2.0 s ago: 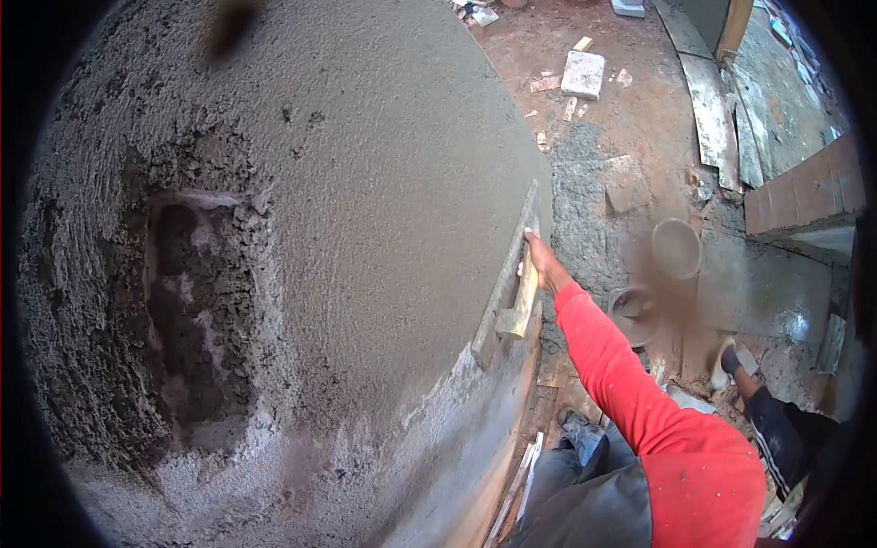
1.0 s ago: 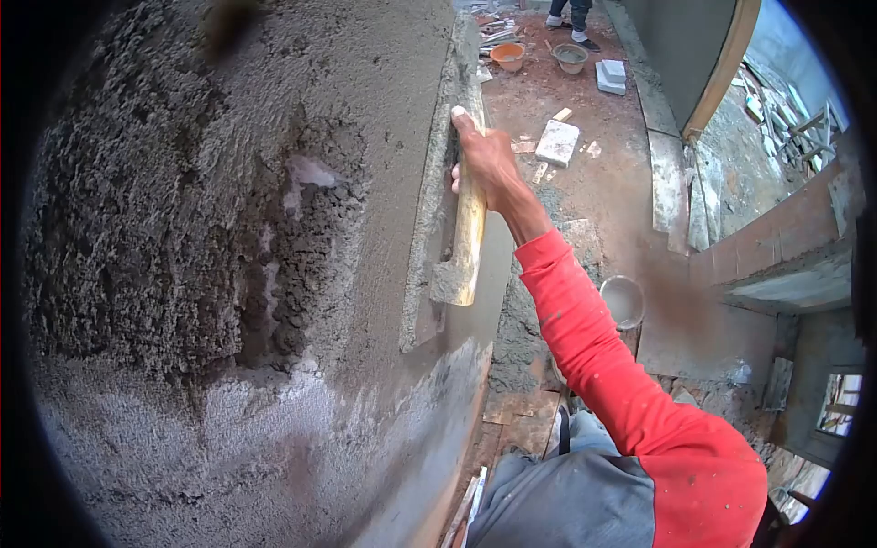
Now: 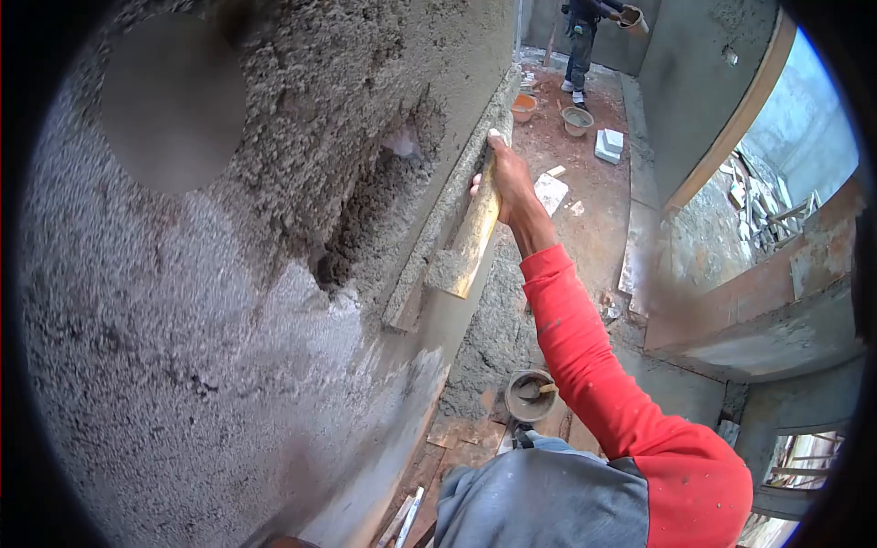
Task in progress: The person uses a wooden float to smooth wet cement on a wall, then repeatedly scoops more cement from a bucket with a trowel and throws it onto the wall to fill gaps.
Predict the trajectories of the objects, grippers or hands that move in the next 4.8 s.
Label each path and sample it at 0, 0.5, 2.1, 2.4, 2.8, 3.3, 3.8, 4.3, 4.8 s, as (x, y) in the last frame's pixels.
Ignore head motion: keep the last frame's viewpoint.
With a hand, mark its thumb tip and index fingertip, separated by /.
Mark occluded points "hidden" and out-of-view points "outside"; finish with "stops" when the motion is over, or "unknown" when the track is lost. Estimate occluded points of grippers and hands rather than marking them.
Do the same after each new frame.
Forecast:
wooden float: (456, 216) (440, 240) (472, 490) (440, 481) (421, 456) stops
cement-coated orange bucket: (530, 396) (530, 396) (530, 396) (530, 396) (530, 396) (530, 396) (518, 394) (479, 444) (480, 431)
wooden-handled metal trowel: (537, 390) (537, 390) (537, 390) (537, 390) (537, 390) (536, 386) (543, 388) (474, 393) (471, 393)
right hand: (491, 132)/(483, 152) (487, 119)/(470, 144) (481, 454)/(474, 465) (452, 452)/(444, 460) (439, 452)/(433, 458) (533, 401)/(534, 392) (551, 398)/(553, 394) (473, 395)/(477, 397) (467, 398)/(472, 396)

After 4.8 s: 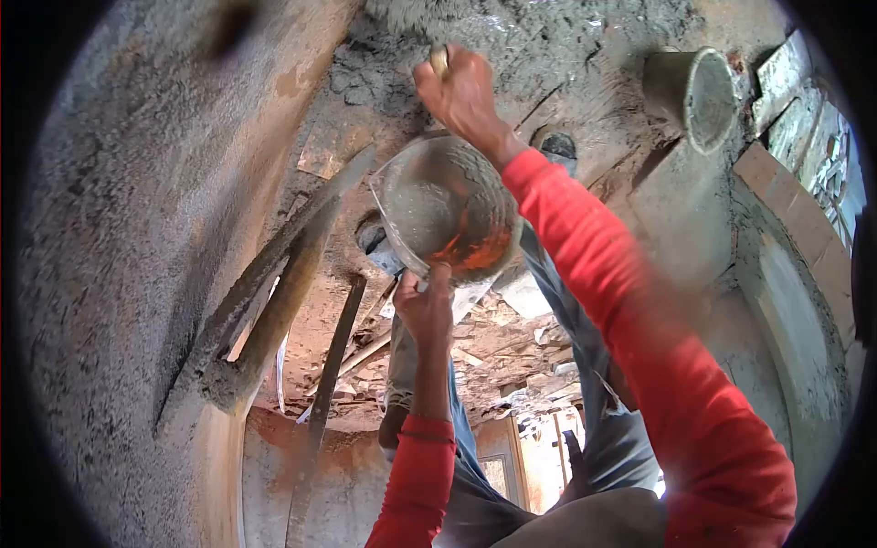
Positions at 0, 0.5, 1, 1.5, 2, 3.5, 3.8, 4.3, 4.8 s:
cement-coated orange bucket: (445, 208) (452, 198) (466, 184) (459, 172) (451, 183) (444, 242) (427, 242) (457, 219) (628, 125)
wooden-handled metal trowel: (438, 58) outside (522, 4) (489, 11) outside (455, 52) (361, 97) (471, 78) (661, 115)
left hand: (441, 264)/(437, 258) (436, 259)/(430, 250) (454, 258)/(444, 244) (446, 241)/(437, 228) (434, 246)/(425, 241) (436, 288)/(431, 278) (437, 284)/(434, 277) (447, 270)/(441, 262) (558, 175)/(546, 157)
right hand: (420, 72)/(440, 70) (557, 30)/(562, 27) outside (534, 32)/(542, 35) (535, 2)/outside (419, 79)/(434, 83) (358, 61)/(368, 70) (481, 135)/(498, 121) (693, 195)/(705, 185)

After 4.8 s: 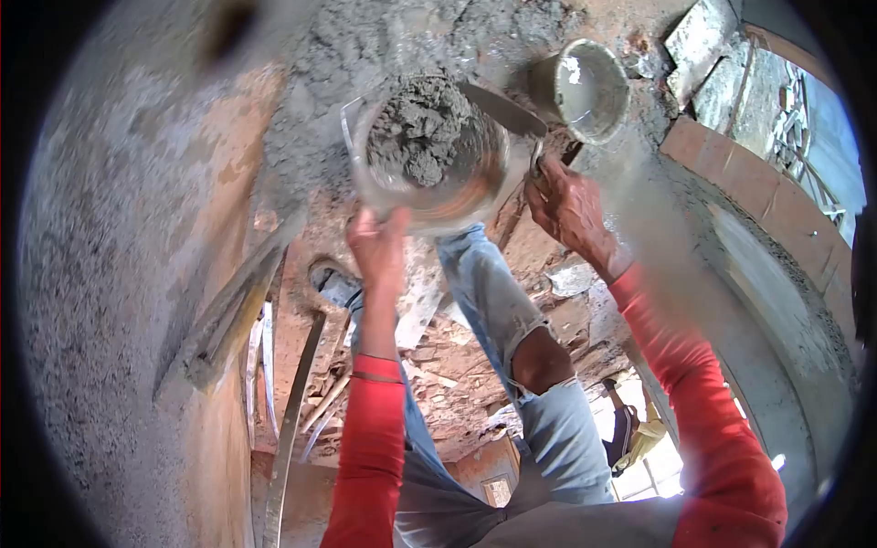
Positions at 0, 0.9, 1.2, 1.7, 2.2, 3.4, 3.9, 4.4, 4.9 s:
cement-coated orange bucket: (430, 153) (440, 122) (440, 122) (440, 122) (440, 122) (428, 132) stops
wooden-handled metal trowel: (521, 123) (448, 159) (448, 159) (448, 159) (448, 159) (441, 138) (461, 171) (414, 7) (419, 7)
left hand: (398, 205)/(392, 194) (386, 202)/(383, 204) (395, 208)/(402, 216) (444, 105)/(457, 108) (391, 141)/(402, 154) (390, 170)/(375, 171) (359, 297)/(354, 292) (391, 283)/(392, 280) (390, 211)/(384, 211)
right hand: (531, 187)/(542, 174) (560, 113)/(552, 123) (580, 78)/(567, 80) (508, 104)/(484, 108) (544, 131)/(543, 131) (467, 148)/(467, 137) (500, 191)/(501, 182) (426, 11)/(446, 18) (432, 15)/(453, 17)

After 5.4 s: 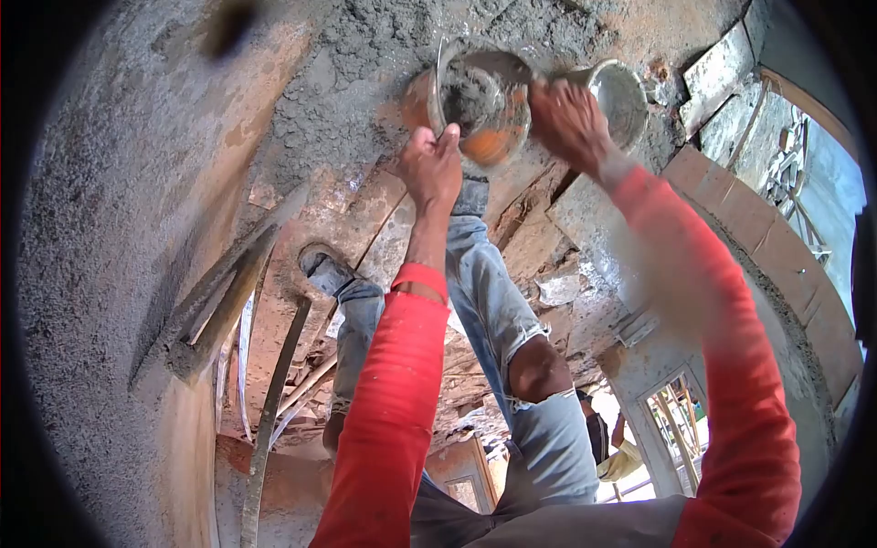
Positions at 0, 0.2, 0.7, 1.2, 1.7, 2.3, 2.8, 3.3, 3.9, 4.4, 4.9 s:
cement-coated orange bucket: (473, 104) (474, 102) (468, 111) (464, 121) (473, 113) (448, 128) (453, 115) (450, 130) (469, 152) (444, 499) outside
wooden-handled metal trowel: (510, 71) (497, 102) (484, 95) (482, 121) (490, 122) (475, 155) (475, 155) (473, 136) (512, 121) (499, 370) hidden
left hand: (452, 126)/(441, 151) (458, 128)/(445, 153) (453, 141)/(441, 165) (429, 154)/(424, 169) (453, 152)/(438, 149) (420, 163)/(406, 161) (489, 97)/(487, 100) (423, 167)/(407, 157) (445, 205)/(434, 197) outside unknown
right hand: (540, 116)/(543, 108) (517, 132)/(519, 124) (515, 125)/(522, 124) (481, 159)/(491, 162) (503, 135)/(514, 135) (611, 93)/(599, 96) (544, 144)/(526, 130) (477, 187)/(483, 162) (535, 167)/(540, 160) (508, 457)/(508, 415) outside

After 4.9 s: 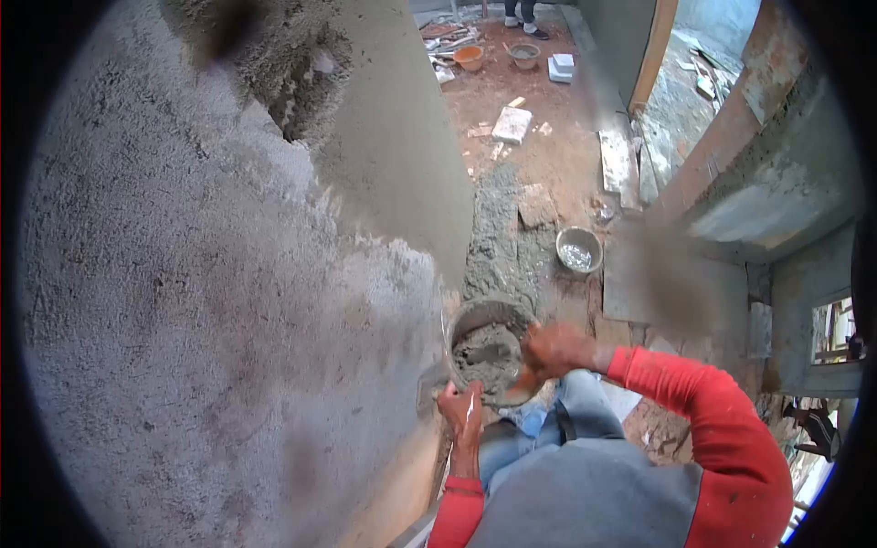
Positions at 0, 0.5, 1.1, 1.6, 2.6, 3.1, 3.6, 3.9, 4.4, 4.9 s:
cement-coated orange bucket: (495, 352) (540, 313) (585, 271) (590, 266) (509, 349) (488, 433) (527, 392) (557, 354) (508, 392) (476, 434)
wooden-handled metal trowel: (507, 342) (540, 321) (588, 256) (596, 294) (577, 80) (316, 133) (528, 382) (580, 373) (695, 40) (384, 130)
left hand: (477, 385)/(473, 387) (525, 342)/(523, 346) (569, 291)/(564, 301) (577, 286)/(569, 294) (504, 394)/(499, 392) (486, 474)/(476, 472) (507, 427)/(502, 434) (537, 393)/(535, 398) (500, 436)/(494, 431) (480, 471)/(472, 469)
right hand: (538, 368)/(542, 357) (577, 342)/(574, 334) (626, 266)/(625, 262) (613, 307)/(616, 310) (617, 117)/(587, 98) (395, 182)/(391, 162) (562, 397)/(560, 391) (585, 380)/(585, 390) (741, 101)/(707, 81) (458, 172)/(441, 143)

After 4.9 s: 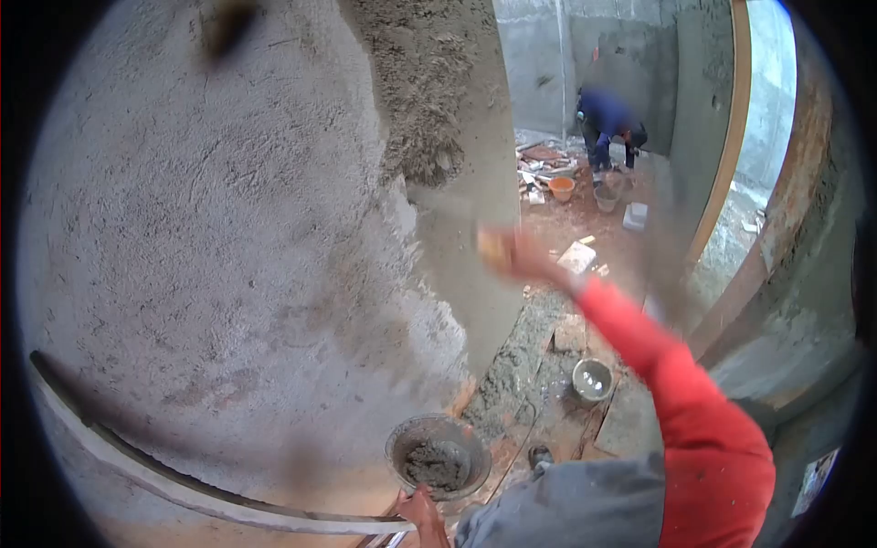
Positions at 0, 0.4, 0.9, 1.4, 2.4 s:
cement-coated orange bucket: (437, 458) (501, 419) (502, 398) (452, 440) (524, 363)
wooden-handled metal trowel: (463, 219) (514, 419) (561, 276) (505, 140) (525, 382)
left hand: (426, 486)/(420, 483) (478, 440)/(473, 441) (478, 423)/(476, 424) (438, 469)/(433, 464) (496, 385)/(493, 384)
right hand: (492, 254)/(490, 237) (527, 437)/(525, 433) (572, 292)/(557, 290) (510, 175)/(515, 179) (537, 389)/(534, 397)

